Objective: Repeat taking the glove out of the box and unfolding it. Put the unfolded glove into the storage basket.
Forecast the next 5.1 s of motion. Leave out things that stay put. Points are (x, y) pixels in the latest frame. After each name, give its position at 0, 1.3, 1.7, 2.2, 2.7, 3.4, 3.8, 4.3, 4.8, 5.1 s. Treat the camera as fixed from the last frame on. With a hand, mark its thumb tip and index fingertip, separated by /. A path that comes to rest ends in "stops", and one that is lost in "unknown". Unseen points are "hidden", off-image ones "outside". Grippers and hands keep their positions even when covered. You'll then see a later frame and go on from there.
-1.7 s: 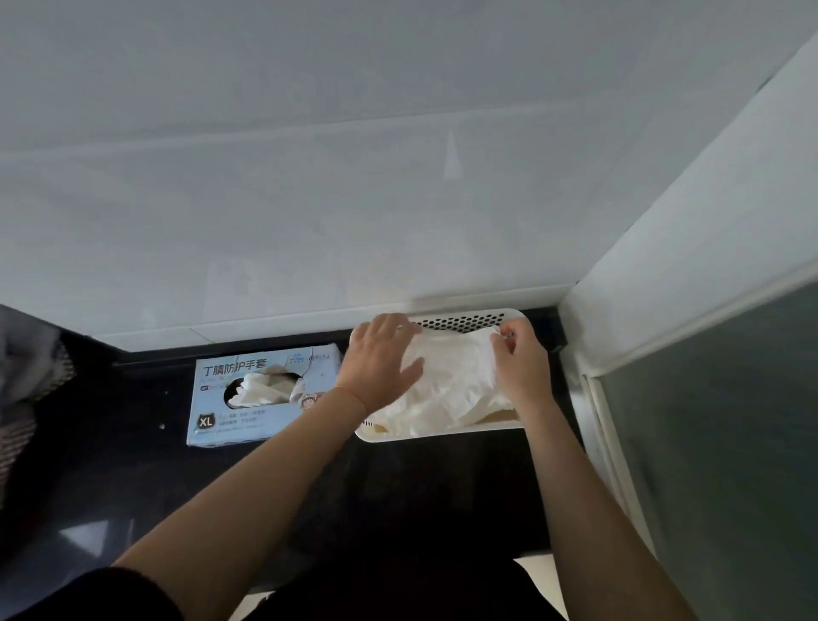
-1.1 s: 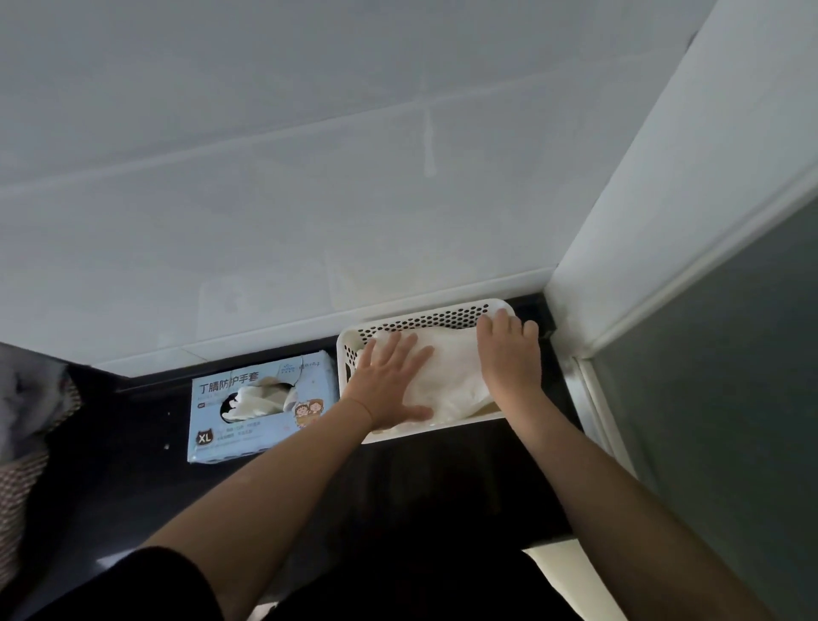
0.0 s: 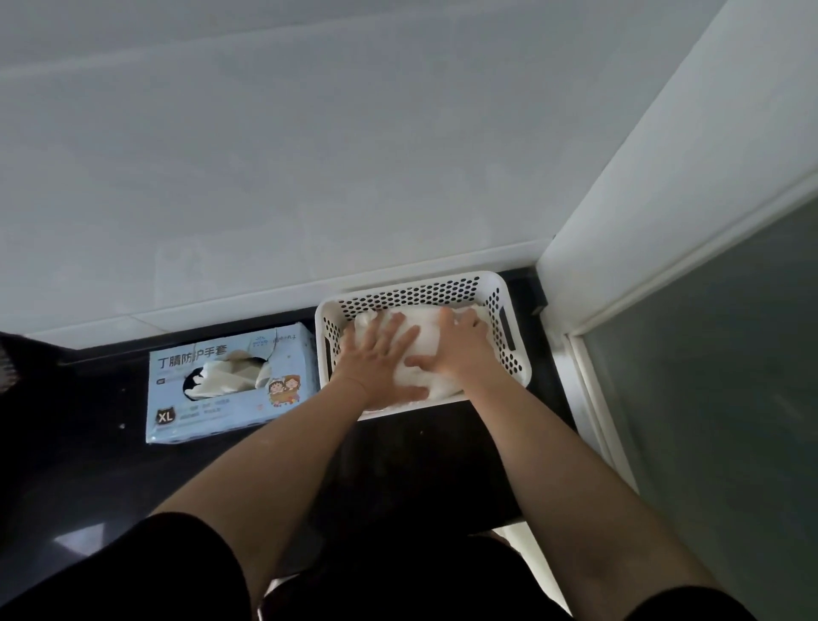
white disposable glove: (424, 348) (283, 397) (283, 397) (283, 397) (283, 397) (283, 397) (283, 397) (283, 397) (283, 397) hidden
white disposable glove: (227, 376) (222, 367) (194, 368) (171, 351) (124, 405) (147, 391) (175, 379) (157, 414) (244, 366) (304, 381)
left hand: (427, 387)/(416, 323) (216, 409)/(175, 345) (216, 411)/(175, 346) (174, 372)/(161, 322) (142, 333)/(145, 348) (170, 393)/(176, 396) (199, 387)/(209, 373) (233, 368)/(235, 373) (281, 386)/(278, 395) (304, 360)/(304, 365)
right hand: (407, 359)/(448, 309) (252, 366)/(245, 379) (244, 338)/(232, 340) (216, 323)/(205, 331) (96, 345)/(169, 339) (205, 324)/(206, 326) (205, 316)/(206, 315) (190, 374)/(214, 352) (292, 308)/(301, 316) (377, 324)/(379, 336)

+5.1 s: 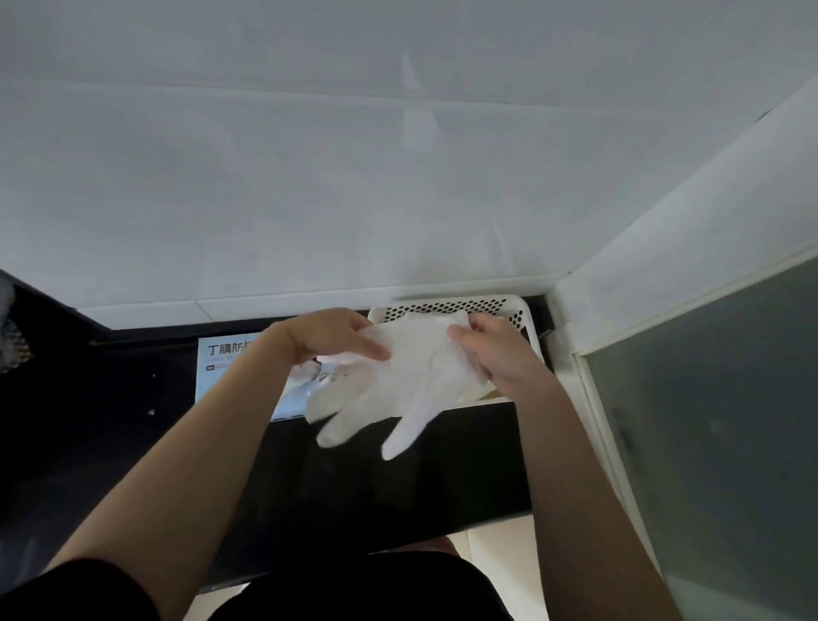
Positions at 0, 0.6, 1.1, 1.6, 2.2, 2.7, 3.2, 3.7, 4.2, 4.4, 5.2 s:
white disposable glove: (403, 371) (482, 352) (503, 351) (496, 350) (422, 372) stops
white disposable glove: hidden (290, 375) (290, 375) (290, 375) (285, 381) (276, 346) (299, 339) (279, 380) (226, 388) (223, 383) (278, 349)
left hand: (388, 355)/(385, 360) (436, 321)/(434, 316) (472, 389)/(463, 328) (471, 367)/(451, 316) (287, 417)/(272, 330) (276, 409)/(252, 326) (258, 376)/(272, 321) (245, 314)/(255, 317) (254, 308)/(250, 321) (253, 314)/(253, 337) (275, 354)/(284, 325)
right hand: (452, 330)/(453, 340) (511, 322)/(509, 333) (515, 343)/(511, 323) (510, 320)/(510, 317) (304, 381)/(301, 371) (311, 327)/(316, 334) (315, 301)/(310, 316) (284, 323)/(282, 345) (255, 328)/(263, 331) (265, 312)/(272, 326) (278, 303)/(269, 305)

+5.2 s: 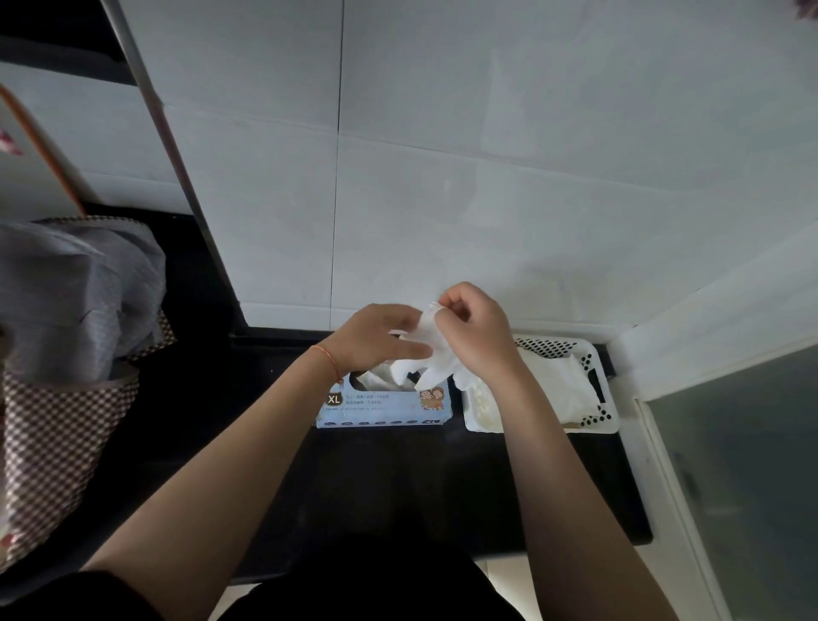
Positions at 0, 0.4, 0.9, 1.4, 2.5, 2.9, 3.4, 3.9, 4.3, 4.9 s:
white disposable glove: (432, 350) (448, 360) (535, 376) (584, 373) (614, 375) (616, 375) (547, 387) stops
white disposable glove: hidden hidden hidden (384, 379) (384, 379) (384, 379) (384, 379) (380, 383) (369, 386) (403, 351)
left hand: (426, 354)/(430, 332) (436, 368)/(431, 367) (483, 370)/(472, 378) (513, 353)/(513, 352) (542, 421)/(529, 360) (562, 401)/(537, 353) (393, 408)/(370, 342) (376, 420)/(363, 352) (377, 419)/(359, 349) (376, 421)/(355, 345)
right hand: (442, 312)/(438, 312) (480, 300)/(478, 302) (568, 361)/(558, 359) (589, 357)/(584, 360) (537, 403)/(565, 368) (547, 393)/(568, 362) (401, 390)/(397, 387) (401, 373)/(403, 385) (371, 382)/(382, 386) (436, 315)/(441, 324)

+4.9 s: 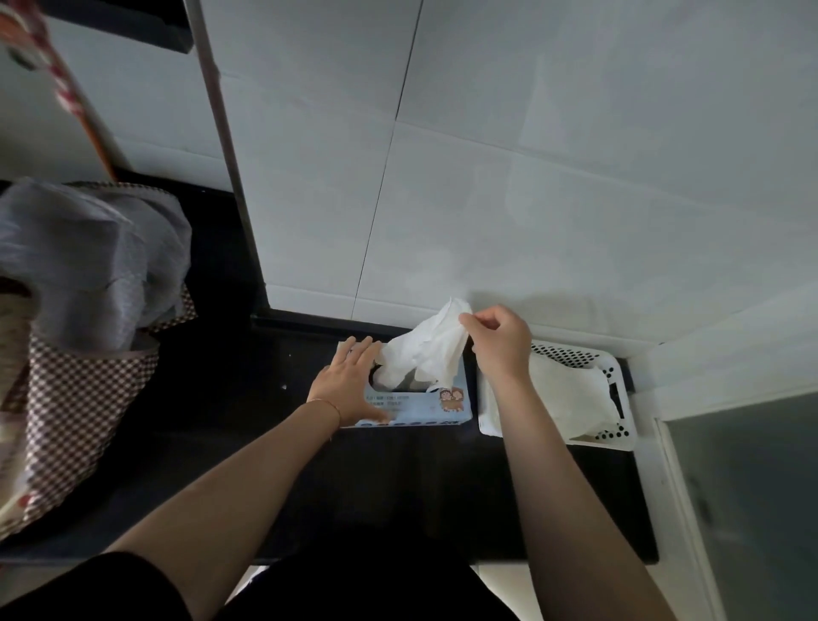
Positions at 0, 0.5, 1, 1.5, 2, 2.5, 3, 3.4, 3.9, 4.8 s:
white disposable glove: (426, 348) (458, 306) (465, 330) (438, 357) (442, 353) (465, 335) (474, 362) (492, 347) (558, 353) (682, 382)
left hand: (392, 416)/(376, 337) (393, 399)/(374, 326) (431, 323)/(448, 291) (447, 309)/(437, 321) (447, 319)/(442, 314) (433, 327)/(437, 316) (455, 316)/(441, 324) (439, 336)/(434, 339) (458, 324)/(456, 329) (564, 391)/(554, 373)
right hand: (464, 316)/(469, 325) (486, 277)/(498, 284) (499, 302)/(486, 308) (443, 326)/(449, 313) (437, 331)/(456, 298) (496, 311)/(500, 333) (482, 296)/(479, 305) (533, 276)/(537, 284) (584, 325)/(583, 327) (616, 393)/(593, 371)

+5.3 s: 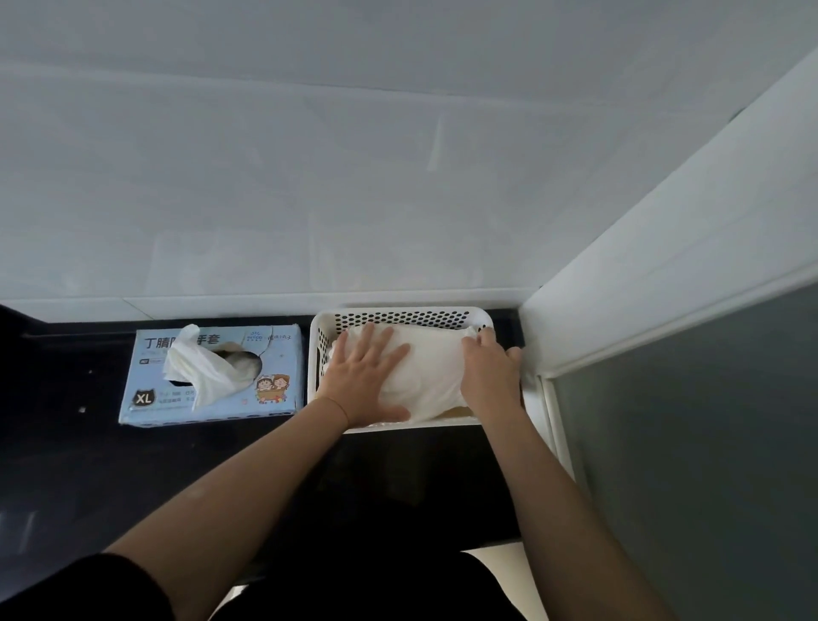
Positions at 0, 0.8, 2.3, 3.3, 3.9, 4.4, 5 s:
white disposable glove: (426, 371) (72, 512) (72, 512) (72, 512) hidden hidden hidden
white disposable glove: (204, 369) (200, 373) (104, 408) (252, 371) (405, 361) (433, 363) (413, 363)
left hand: (408, 409)/(406, 340) (194, 391)/(195, 383) (116, 347)/(126, 360) (236, 335)/(231, 365) (368, 319)/(358, 339) (424, 391)/(416, 345) (411, 400)/(402, 338)
right hand: (478, 365)/(467, 345) (240, 394)/(232, 375) (136, 331)/(148, 335) (308, 301)/(305, 309) (463, 324)/(458, 331) (474, 338)/(478, 329) (417, 359)/(453, 338)

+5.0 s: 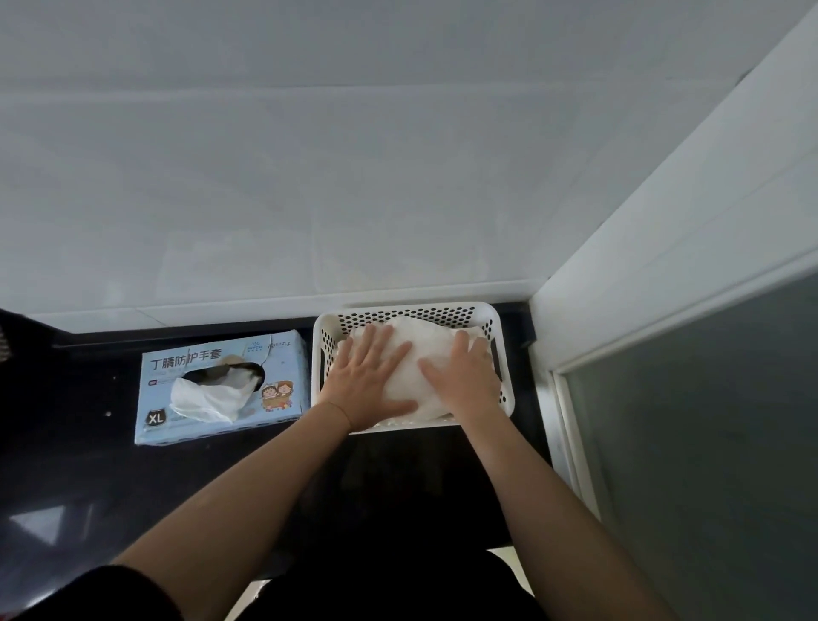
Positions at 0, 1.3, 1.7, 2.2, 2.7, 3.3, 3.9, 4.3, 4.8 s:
white disposable glove: (415, 362) (382, 392) (382, 392) (382, 392) (382, 392) (382, 392) hidden hidden hidden
white disposable glove: (212, 396) (185, 366) (146, 350) (101, 386) (137, 393) (301, 380) (432, 369) (415, 361) (417, 373)
left hand: (416, 400)/(406, 337) (166, 401)/(151, 344) (105, 329)/(114, 290) (107, 349)/(117, 354) (163, 386)/(160, 396) (286, 324)/(283, 338) (419, 396)/(411, 338) (419, 405)/(406, 336) (253, 378)/(245, 342)
right hand: (422, 358)/(460, 335) (206, 354)/(206, 370) (140, 341)/(162, 302) (113, 336)/(151, 372) (159, 339)/(159, 338) (381, 330)/(394, 326) (486, 352)/(468, 341) (411, 371)/(445, 339) (364, 365)/(359, 366)

